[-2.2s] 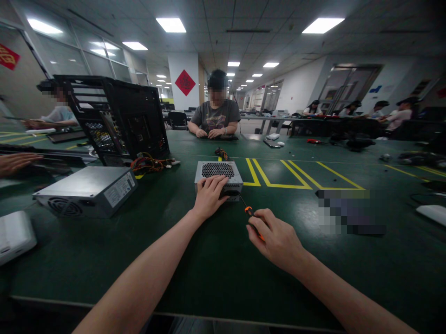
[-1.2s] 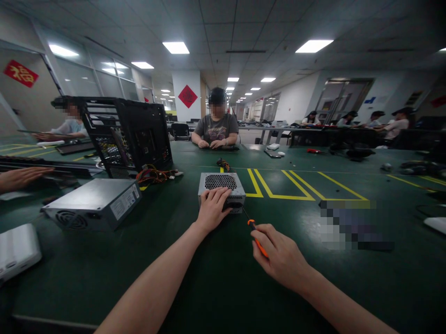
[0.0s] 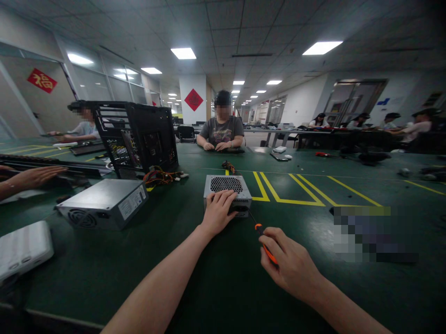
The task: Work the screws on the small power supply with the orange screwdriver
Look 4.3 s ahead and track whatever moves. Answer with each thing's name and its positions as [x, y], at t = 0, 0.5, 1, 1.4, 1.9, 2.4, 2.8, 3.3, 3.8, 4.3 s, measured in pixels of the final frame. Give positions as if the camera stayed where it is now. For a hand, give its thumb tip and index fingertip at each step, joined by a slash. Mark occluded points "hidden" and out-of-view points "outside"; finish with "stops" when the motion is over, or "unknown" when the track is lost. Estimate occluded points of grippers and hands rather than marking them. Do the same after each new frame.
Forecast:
orange and black screwdriver: [260, 232] [263, 232] [263, 232] [267, 229] stops
right hand: [266, 249]/[259, 240] [267, 248]/[263, 239] [267, 248]/[263, 238] [272, 241]/[268, 233] [272, 241]/[269, 234] [271, 241]/[268, 235] [273, 239]/[269, 232] stops

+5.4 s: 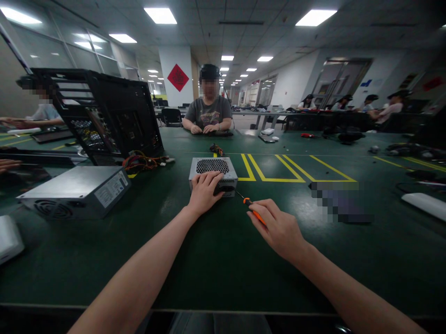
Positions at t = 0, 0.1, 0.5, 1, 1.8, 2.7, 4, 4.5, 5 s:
orange and black screwdriver: [249, 204] [250, 204] [247, 205] [246, 207] [248, 203] [246, 208] [250, 204] [251, 212] [253, 225]
left hand: [222, 191]/[224, 175] [222, 191]/[224, 175] [222, 191]/[224, 175] [222, 191]/[223, 175] [221, 192]/[224, 176] [222, 192]/[224, 175] [221, 191]/[225, 176] [222, 196]/[225, 180] [223, 202]/[226, 186]
right hand: [254, 216]/[251, 208] [253, 216]/[250, 209] [252, 218]/[247, 209] [251, 222]/[244, 214] [251, 214]/[251, 208] [251, 219]/[244, 213] [254, 212]/[251, 205] [257, 220]/[257, 213] [257, 235]/[258, 231]

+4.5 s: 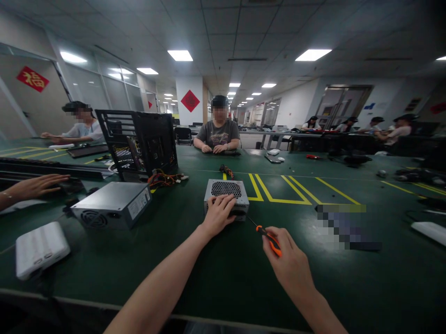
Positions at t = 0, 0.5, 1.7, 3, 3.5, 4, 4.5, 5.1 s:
orange and black screwdriver: [262, 232] [264, 244] [263, 252] [261, 252] [262, 249] [260, 250] [263, 249] [265, 249]
right hand: [267, 239]/[267, 234] [267, 253]/[268, 250] [265, 261]/[265, 258] [261, 263]/[259, 256] [263, 262]/[261, 255] [261, 262]/[264, 254] [265, 259]/[264, 254] [269, 259]/[265, 251]

